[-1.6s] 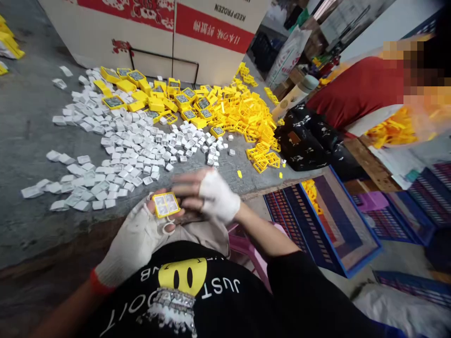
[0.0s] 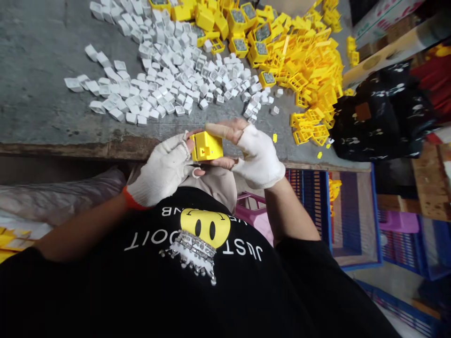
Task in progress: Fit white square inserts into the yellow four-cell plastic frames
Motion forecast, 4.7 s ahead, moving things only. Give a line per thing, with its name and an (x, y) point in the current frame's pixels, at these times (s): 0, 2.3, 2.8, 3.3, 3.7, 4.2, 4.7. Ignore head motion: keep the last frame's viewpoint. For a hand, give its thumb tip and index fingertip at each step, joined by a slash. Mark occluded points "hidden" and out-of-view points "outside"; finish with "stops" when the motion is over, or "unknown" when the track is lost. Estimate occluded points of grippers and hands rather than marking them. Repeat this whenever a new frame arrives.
yellow four-cell frame: hidden hidden (217, 136) (214, 137) (212, 138) (216, 138) (221, 147)
white square insert: hidden hidden hidden (223, 138) (209, 143) (212, 142) hidden
white square insert: hidden hidden hidden hidden (251, 116) (255, 115) (220, 141)
right hand: (203, 160)/(196, 129) (302, 114)/(294, 112) (260, 123)/(253, 115) (229, 142)/(219, 139) (254, 117)/(248, 110) (250, 119)/(254, 109) (213, 148)/(211, 147)

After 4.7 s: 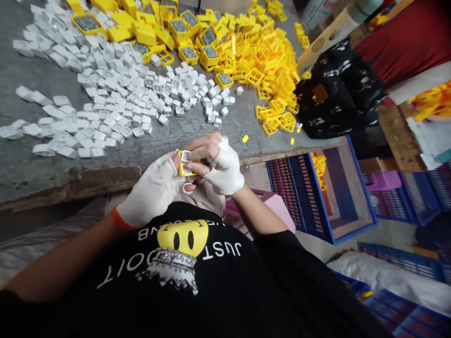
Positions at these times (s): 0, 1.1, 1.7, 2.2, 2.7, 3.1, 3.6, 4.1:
yellow four-cell frame: (187, 163) (187, 163) (179, 156) (174, 159) (169, 149) (166, 152) (166, 160) (163, 160)
yellow plastic housing: (224, 81) (224, 81) (224, 81) (224, 81) (223, 81) (212, 93) (205, 137) (183, 149)
white square insert: hidden (184, 170) (176, 162) (172, 159) (167, 156) (164, 158) (163, 166) hidden
white square insert: (186, 156) (183, 159) (172, 152) (168, 149) (163, 146) (160, 148) (160, 156) hidden
white square insert: hidden hidden (185, 160) (180, 156) (175, 152) (172, 155) (172, 164) hidden
white square insert: hidden hidden (209, 122) (176, 155) (172, 142) (168, 146) (168, 154) hidden
left hand: (190, 157)/(191, 153) (187, 157)/(190, 156) (172, 144)/(173, 147) (176, 157)/(169, 148) (167, 136)/(166, 142) (162, 139)/(161, 143) (158, 149)/(159, 152) (155, 150)/(160, 145)
right hand: (179, 166)/(180, 163) (183, 168)/(184, 168) (211, 126)/(209, 125) (171, 156)/(178, 155) (225, 86)/(227, 79) (204, 104)/(205, 82) (216, 136)/(210, 120) (179, 169)/(169, 139)

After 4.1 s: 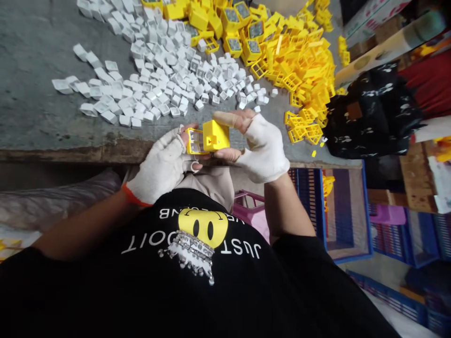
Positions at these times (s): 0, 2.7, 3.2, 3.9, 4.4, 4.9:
yellow four-cell frame: hidden hidden hidden (216, 140) (195, 138) (209, 143)
white square insert: hidden hidden hidden hidden (243, 115) (228, 140)
right hand: (207, 154)/(205, 122) (188, 98)/(181, 101) (262, 73)/(254, 74) (221, 146)/(222, 156) (243, 121)/(242, 113) (219, 143)/(222, 140)

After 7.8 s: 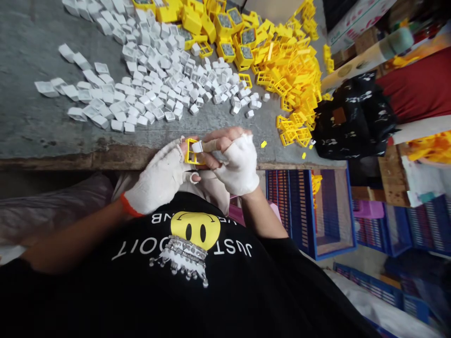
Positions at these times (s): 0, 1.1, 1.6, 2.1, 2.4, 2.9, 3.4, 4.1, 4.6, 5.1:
yellow four-cell frame: hidden (176, 144) (178, 147) (160, 147) (151, 148) (163, 149) (165, 144) (178, 134) (180, 127) (182, 133)
yellow plastic housing: (245, 57) (245, 57) (245, 57) (245, 57) (245, 57) (245, 57) (245, 57) (245, 57) (245, 55) (229, 112)
white square insert: hidden (180, 150) (183, 154) (166, 154) (157, 153) (169, 153) (171, 149) (179, 139) (185, 132) (187, 138)
white square insert: (197, 146) (170, 137) (172, 141) (154, 142) (144, 143) (156, 144) (159, 140) (168, 131) (174, 124) (177, 129)
white square insert: hidden (194, 110) (196, 138) (171, 141) (155, 142) (166, 142) (167, 137) (176, 128) (182, 121) (185, 127)
white square insert: hidden hidden hidden hidden hidden hidden (196, 137) (187, 136) (178, 134) (180, 140)
right hand: (196, 151)/(195, 151) (190, 114)/(193, 109) (186, 143)/(192, 137) (199, 131)/(191, 127) (182, 121)/(181, 110) (192, 135)/(196, 130) (194, 139)/(191, 136) (178, 154)/(174, 152) (239, 65)/(248, 53) (222, 111)/(235, 110)

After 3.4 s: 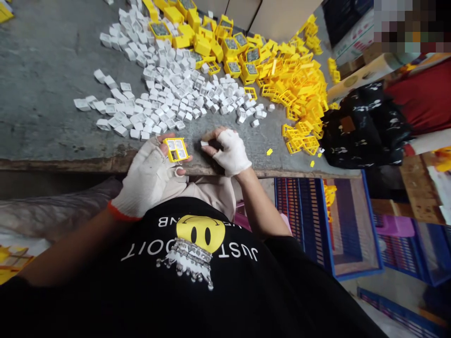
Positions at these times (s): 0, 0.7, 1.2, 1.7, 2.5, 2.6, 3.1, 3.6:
yellow four-cell frame: (177, 149) (189, 141) (190, 135) (192, 140) (194, 153) (193, 152) (190, 149) (193, 154)
yellow plastic housing: (249, 71) (249, 71) (251, 71) (236, 121) (219, 142) (213, 141) (214, 139) (206, 151)
white square insert: (182, 154) (189, 145) (195, 139) (197, 144) (198, 158) (197, 157) (195, 153) hidden
white square insert: (171, 146) (179, 138) (186, 132) (187, 136) (190, 148) (189, 147) (185, 144) hidden
white square insert: (179, 144) (187, 135) (192, 129) (195, 134) (197, 148) (196, 146) (193, 144) hidden
white square insert: (204, 144) (197, 142) (188, 141) (190, 146) (191, 158) (190, 157) (187, 154) hidden
left hand: (172, 142)/(171, 137) (190, 141)/(183, 134) (187, 129)/(183, 127) (189, 133)/(187, 130) (191, 141)/(186, 141) (189, 139)/(185, 141) (184, 136)/(187, 134) (194, 143)/(199, 140)
right hand: (203, 146)/(200, 143) (187, 159)/(184, 157) (247, 79)/(255, 68) (229, 120)/(242, 119) (228, 144)/(218, 126) (224, 143)/(214, 124) (211, 156)/(205, 125) (208, 167)/(199, 139)

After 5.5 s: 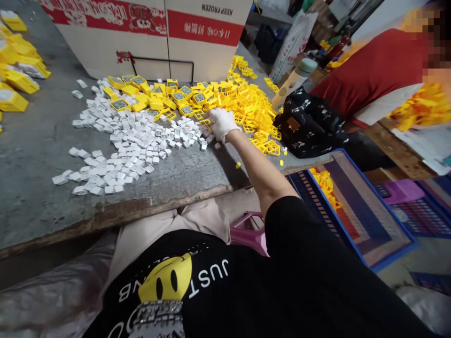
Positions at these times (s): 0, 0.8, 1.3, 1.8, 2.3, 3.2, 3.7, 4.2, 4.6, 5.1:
yellow four-cell frame: (206, 122) (202, 133) (170, 194) (180, 183) (176, 185) (179, 187) (174, 185) (178, 190) (171, 186) hidden
white square insert: hidden hidden hidden (210, 157) (175, 190) (177, 193) (174, 190) (178, 196) (169, 191) hidden
white square insert: hidden hidden hidden hidden (218, 146) (183, 185) (178, 181) (183, 186) (176, 184) hidden
white square insert: hidden hidden hidden hidden hidden hidden (203, 157) (185, 194) (177, 191) hidden
white square insert: hidden hidden hidden hidden hidden hidden hidden (197, 152) (200, 150) (173, 187)
right hand: (210, 125)/(200, 120) (202, 135)/(194, 129) (227, 144)/(221, 138) (208, 159)/(206, 156) (219, 149)/(215, 147) (201, 161)/(196, 159) (205, 159)/(202, 160) (192, 195)/(183, 193) (207, 153)/(198, 151) (174, 191)/(179, 182)

